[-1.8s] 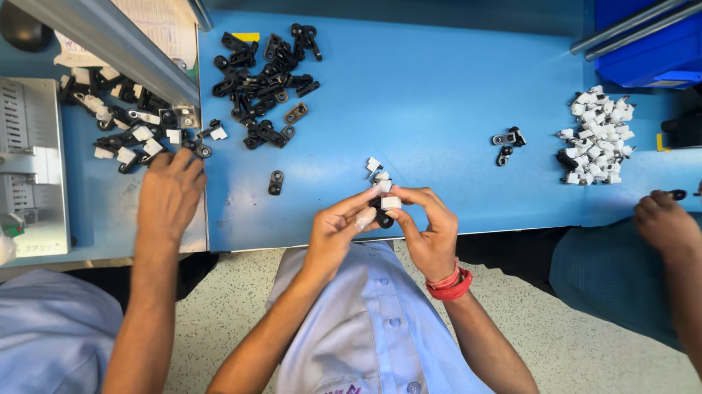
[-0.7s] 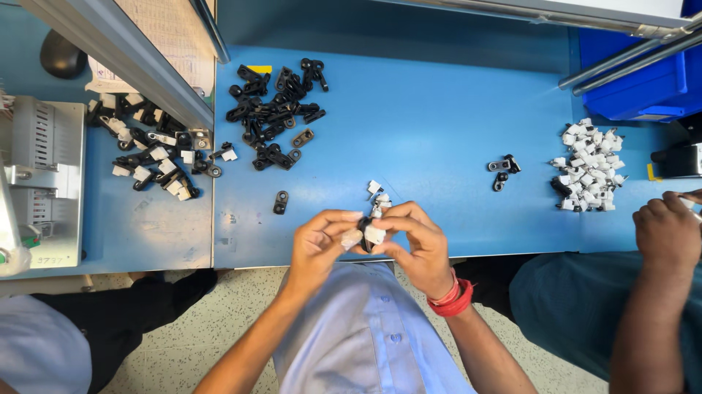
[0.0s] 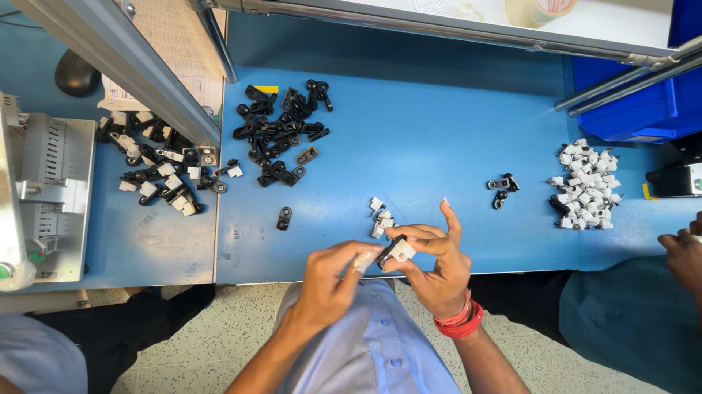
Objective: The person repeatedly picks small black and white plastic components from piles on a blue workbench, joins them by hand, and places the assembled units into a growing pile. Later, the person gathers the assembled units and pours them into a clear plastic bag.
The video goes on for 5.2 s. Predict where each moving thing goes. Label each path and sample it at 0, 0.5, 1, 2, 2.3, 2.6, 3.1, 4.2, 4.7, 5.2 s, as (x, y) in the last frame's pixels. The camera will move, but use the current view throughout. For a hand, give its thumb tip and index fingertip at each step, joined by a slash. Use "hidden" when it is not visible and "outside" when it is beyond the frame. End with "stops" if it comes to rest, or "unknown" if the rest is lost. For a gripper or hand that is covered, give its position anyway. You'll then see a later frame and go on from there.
black plastic link: (391, 252) (398, 237) (390, 243) (383, 237) (178, 187) hidden hidden hidden hidden hidden
white plastic block: (403, 251) (417, 247) (396, 259) (395, 236) (181, 180) hidden hidden hidden hidden hidden
black plastic link: (284, 218) (284, 218) (284, 218) (284, 218) (284, 218) (284, 218) (283, 204) (376, 250) (369, 260) (368, 238)
white plastic block: hidden hidden hidden hidden (401, 225) (409, 227) (362, 238) (374, 244) (367, 255) (378, 257)
left hand: (361, 262)/(376, 250) (373, 248)/(384, 241) (378, 229)/(383, 236) (375, 248)/(379, 219) (198, 198)/(174, 181) (266, 231)/(256, 208) (288, 213)/(277, 195) (355, 252)/(357, 238) (354, 261)/(349, 251) (357, 260)/(363, 243)
right hand: (385, 263)/(413, 246) (402, 247)/(415, 239) (384, 268)/(400, 245) (392, 244)/(402, 215) (407, 231)/(418, 210) (401, 229)/(412, 222) (363, 245)/(366, 228) (379, 245)/(377, 231) (378, 257)/(369, 242) (372, 269)/(386, 244)

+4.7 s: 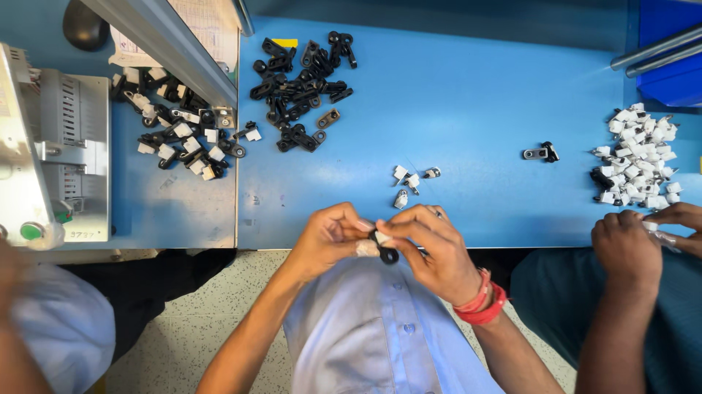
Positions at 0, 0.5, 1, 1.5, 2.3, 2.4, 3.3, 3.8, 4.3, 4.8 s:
black plastic link: (386, 250) (384, 226) (382, 234) (377, 220) (384, 234) (387, 230) (319, 194) hidden hidden hidden
white plastic block: (384, 236) (395, 241) (409, 235) (417, 225) (403, 261) (402, 254) (327, 189) hidden hidden hidden
black plastic link: hidden hidden hidden hidden hidden hidden hidden hidden (360, 193) (392, 239)
white plastic block: (432, 173) (432, 173) (432, 173) (432, 173) (432, 173) (432, 173) (432, 173) (426, 179) (406, 219) (398, 224)
left hand: (370, 242)/(365, 231) (373, 241)/(380, 223) (371, 249)/(381, 234) (377, 234)/(385, 222) (386, 239)/(391, 232) (374, 235)/(387, 227) (317, 205)/(312, 185) (275, 168)/(261, 144) (358, 204)/(360, 180) (382, 232)/(384, 222)
right hand: (395, 240)/(386, 224) (389, 253)/(405, 228) (393, 249)/(424, 231) (395, 226)/(412, 215) (386, 274)/(405, 247) (388, 270)/(405, 244) (395, 226)/(400, 186) (421, 179)/(427, 171) (402, 228)/(407, 210) (403, 230)/(399, 216)

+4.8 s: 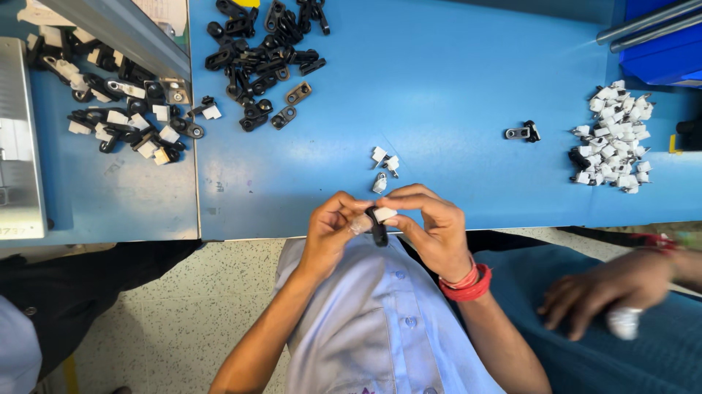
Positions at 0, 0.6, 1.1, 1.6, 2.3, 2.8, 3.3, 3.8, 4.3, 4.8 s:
black plastic link: (377, 227) (376, 205) (381, 225) (390, 222) (369, 213) (371, 221) (381, 213) (181, 136) hidden hidden
white plastic block: (385, 213) (391, 205) (394, 231) (410, 225) (389, 231) (388, 250) (398, 237) (189, 125) hidden hidden
black plastic link: (283, 117) (283, 117) (283, 117) (283, 117) (283, 117) (283, 117) (283, 117) (283, 117) (328, 125) (344, 144)
white plastic block: (380, 184) (380, 184) (380, 184) (380, 184) (380, 184) (380, 184) (380, 184) (394, 193) (397, 203) (391, 213)
left hand: (366, 219)/(368, 208) (363, 219)/(359, 207) (377, 236)/(386, 231) (365, 236)/(378, 221) (354, 206)/(360, 208) (360, 221)/(365, 216) (364, 223)/(373, 207) (199, 156)/(183, 132) (274, 136)/(289, 118) (300, 150)/(305, 134)
right hand: (389, 219)/(385, 204) (388, 212)/(388, 193) (384, 239)/(400, 222) (388, 233)/(418, 213) (375, 241)/(384, 218) (364, 260)/(385, 230) (372, 242)/(396, 220) (388, 214)/(395, 189) (391, 206)/(396, 201) (388, 216)/(386, 205)

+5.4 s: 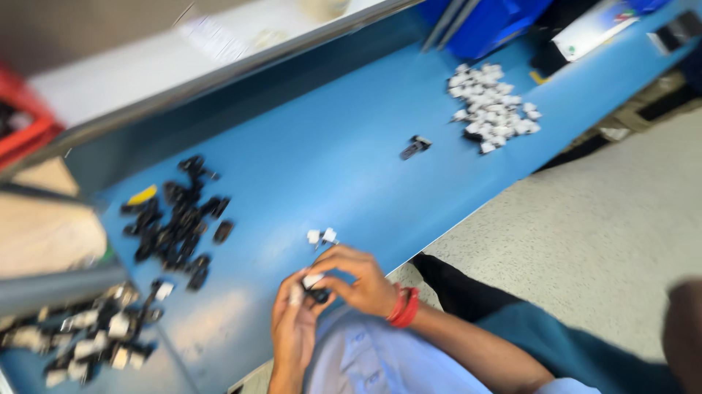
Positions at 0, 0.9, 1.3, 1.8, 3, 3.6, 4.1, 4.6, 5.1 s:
black plastic link: (317, 293) (315, 304) (303, 299) (311, 294) (308, 301) (315, 294) (311, 290) (315, 288) (259, 312)
white plastic block: (314, 281) (316, 292) (315, 291) (323, 291) (326, 313) (331, 303) (329, 298) (331, 299) (273, 298)
left hand: (295, 288)/(306, 273) (312, 305)/(302, 297) (302, 299)/(301, 278) (309, 298)/(311, 301) (303, 305)/(309, 294) (313, 307)/(317, 290) (306, 301)/(311, 284) (318, 304)/(316, 279) (261, 316)/(255, 298)
right hand: (320, 282)/(312, 271) (325, 296)/(306, 283) (320, 295)/(313, 276) (325, 292)/(322, 282) (320, 335)/(322, 300) (326, 329)/(328, 292) (325, 325)/(325, 286) (326, 325)/(326, 285) (315, 303)/(298, 280)

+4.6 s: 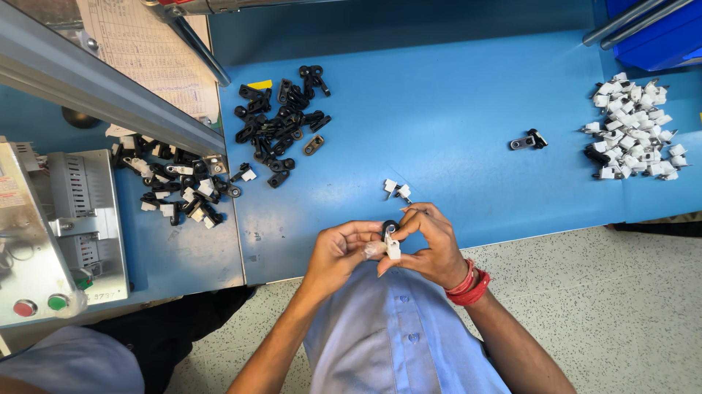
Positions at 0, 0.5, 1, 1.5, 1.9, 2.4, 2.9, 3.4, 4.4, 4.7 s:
black plastic link: (389, 231) (328, 227) hidden hidden hidden hidden hidden hidden hidden hidden
white plastic block: (394, 248) (336, 223) hidden hidden hidden hidden hidden hidden hidden hidden
black plastic link: (278, 178) (278, 178) (278, 178) (315, 200) (365, 224) (359, 241) (359, 220) (373, 223) (392, 218) (390, 226)
white plastic block: (391, 186) (391, 186) (378, 196) (370, 200) (371, 213) (374, 236) (368, 218) (382, 225) (408, 226) (395, 243)
left hand: (377, 248)/(384, 225) (320, 233)/(320, 215) (246, 202)/(234, 184) (315, 208)/(304, 190) (359, 236)/(356, 208) (357, 234)/(365, 235) (352, 227)/(348, 232) (368, 225)/(377, 227) (381, 222)/(387, 217) (381, 226)/(385, 224)
right hand: (380, 270)/(397, 234) (373, 245)/(367, 218) (369, 206)/(377, 188) (377, 205)/(371, 189) (377, 216)/(370, 201) (382, 234)/(370, 228) (373, 220)/(365, 202) (375, 237)/(384, 218) (395, 233)/(414, 220) (385, 261)/(398, 236)

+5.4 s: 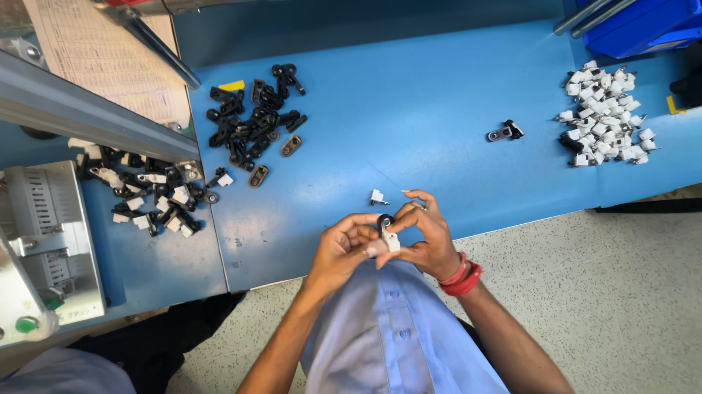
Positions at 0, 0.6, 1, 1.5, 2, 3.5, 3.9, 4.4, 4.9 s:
black plastic link: (385, 224) (264, 207) (166, 210) hidden hidden hidden hidden hidden hidden
white plastic block: (392, 242) (270, 196) (172, 207) hidden hidden hidden hidden hidden hidden
black plastic link: (258, 176) (258, 176) (258, 176) (289, 210) (331, 262) (372, 236) (370, 240) (358, 255) (371, 243)
white plastic block: (377, 196) (377, 196) (365, 207) (356, 239) (353, 241) (386, 234) (395, 234) (376, 262) (382, 254)
left hand: (375, 244)/(379, 219) (268, 217)/(255, 205) (188, 211)/(170, 193) (307, 211)/(293, 188) (339, 234)/(351, 234) (365, 236)/(372, 233) (357, 238)/(368, 234) (351, 229)/(357, 237) (372, 246)/(375, 223)
right hand: (378, 263)/(393, 232) (368, 237)/(374, 197) (369, 214)/(370, 196) (360, 239)/(357, 231) (366, 236)/(356, 228) (376, 243)/(396, 225) (380, 235)/(400, 223) (368, 281)/(378, 250) (372, 272)/(387, 239)

